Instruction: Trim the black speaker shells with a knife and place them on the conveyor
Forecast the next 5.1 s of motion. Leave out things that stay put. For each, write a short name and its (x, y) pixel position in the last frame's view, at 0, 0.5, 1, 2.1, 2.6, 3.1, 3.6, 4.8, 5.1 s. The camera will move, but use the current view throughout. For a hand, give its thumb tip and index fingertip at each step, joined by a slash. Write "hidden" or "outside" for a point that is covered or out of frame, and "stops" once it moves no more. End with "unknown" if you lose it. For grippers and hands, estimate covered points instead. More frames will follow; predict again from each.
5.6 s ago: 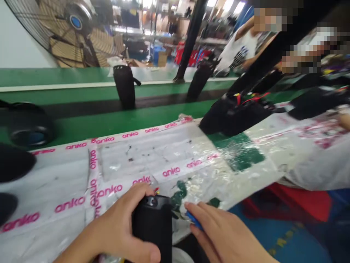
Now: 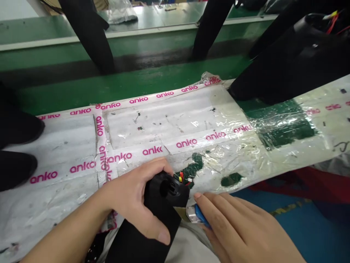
black speaker shell: (150, 221) (154, 217) (162, 217) (160, 217) (161, 217) (168, 218) (160, 215) (163, 217) (162, 226)
blue utility knife: (199, 214) (194, 211) (190, 207) (193, 214) (190, 212) (192, 207) hidden (192, 206) (195, 207)
left hand: (171, 248)/(169, 182) (172, 250)/(171, 186) (171, 230)/(164, 189) (175, 239)/(164, 189) (176, 239)/(163, 190) (178, 231)/(165, 192) (171, 235)/(158, 189) (176, 228)/(160, 190) (178, 225)/(157, 188)
right hand: (212, 211)/(194, 198) (208, 209)/(193, 200) (216, 218)/(193, 202) (219, 226)/(192, 205) (218, 226)/(192, 205) (219, 227)/(199, 217) unknown

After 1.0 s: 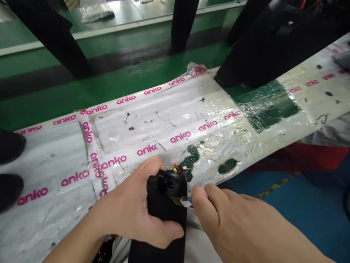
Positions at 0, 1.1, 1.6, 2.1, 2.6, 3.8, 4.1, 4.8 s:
black speaker shell: (163, 218) (162, 217) (162, 218) (169, 217) (160, 216) (165, 217) (164, 226) (172, 221)
blue utility knife: (190, 202) (194, 208) (192, 206) (193, 201) hidden (192, 200) (195, 201) (214, 219)
left hand: (174, 229)/(162, 188) (179, 238)/(162, 188) (179, 237)/(161, 189) (181, 228)/(163, 191) (174, 234)/(156, 189) (179, 226)/(159, 190) (180, 222)/(156, 188) (178, 230)/(162, 183)
right hand: (217, 208)/(193, 196) (221, 216)/(192, 200) (220, 216)/(192, 199) (221, 217)/(200, 211) unknown

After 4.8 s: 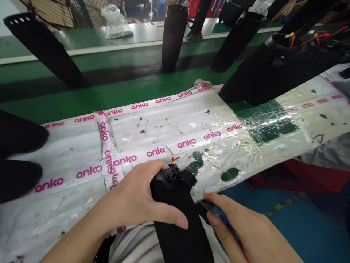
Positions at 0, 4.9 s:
left hand: (186, 223)/(170, 181) (133, 13)/(125, 6)

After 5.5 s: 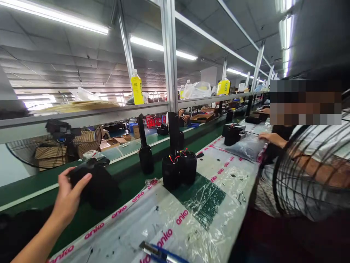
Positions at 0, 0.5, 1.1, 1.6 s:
black speaker shell: (107, 225) outside outside outside
blue utility knife: (163, 254) outside (192, 257) outside

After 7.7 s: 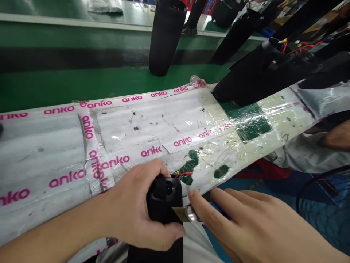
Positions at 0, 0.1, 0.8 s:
blue utility knife: (201, 212) (198, 210) (188, 199)
right hand: (223, 217)/(186, 195) (221, 218)/(183, 195) (216, 216)/(194, 211)

